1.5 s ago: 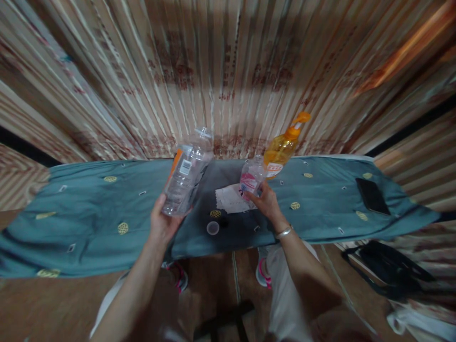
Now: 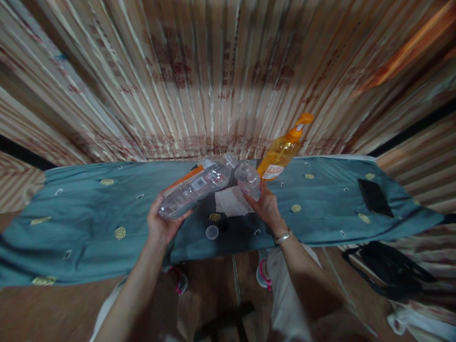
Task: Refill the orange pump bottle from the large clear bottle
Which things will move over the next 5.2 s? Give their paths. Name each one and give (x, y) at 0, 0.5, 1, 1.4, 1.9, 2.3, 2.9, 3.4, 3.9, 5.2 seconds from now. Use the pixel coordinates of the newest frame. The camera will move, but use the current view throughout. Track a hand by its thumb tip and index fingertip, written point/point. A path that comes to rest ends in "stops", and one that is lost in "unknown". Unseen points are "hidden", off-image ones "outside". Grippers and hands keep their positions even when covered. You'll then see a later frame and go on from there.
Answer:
large clear bottle with orange label: (195, 189) (193, 190) (188, 193) (183, 191) (180, 189) stops
left hand: (164, 193)/(169, 188) (165, 201)/(164, 187) (161, 201)/(160, 190) (153, 194)/(151, 181) (148, 189)/(150, 184) (148, 192)/(151, 184) (146, 191)/(149, 189) (144, 190)/(146, 187) (145, 190)/(143, 179) (147, 191)/(140, 178)

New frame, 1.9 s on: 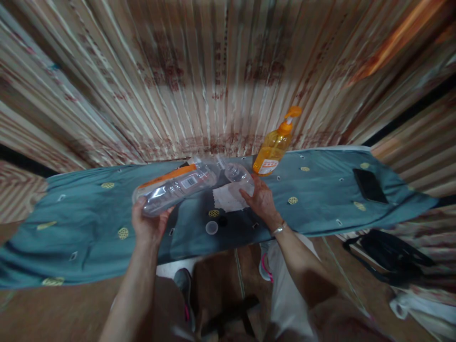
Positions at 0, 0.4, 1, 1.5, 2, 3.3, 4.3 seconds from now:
left hand: (145, 190)/(148, 185) (145, 192)/(149, 185) (143, 191)/(146, 189) (141, 190)/(143, 188) (142, 190)/(140, 181) (144, 191)/(137, 179) (144, 191)/(136, 170)

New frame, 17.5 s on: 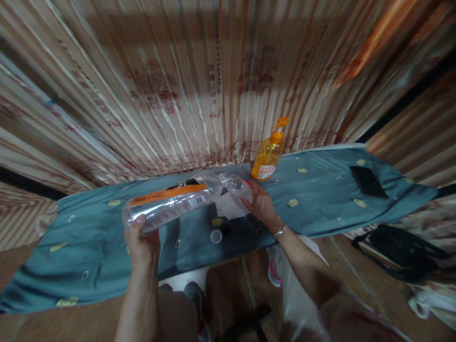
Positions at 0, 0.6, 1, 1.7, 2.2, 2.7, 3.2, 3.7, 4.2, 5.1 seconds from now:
left hand: (146, 211)/(133, 191) (148, 209)/(135, 189) (146, 209)/(139, 196) (148, 209)/(136, 191) (148, 209)/(139, 193) (146, 212)/(139, 199) stops

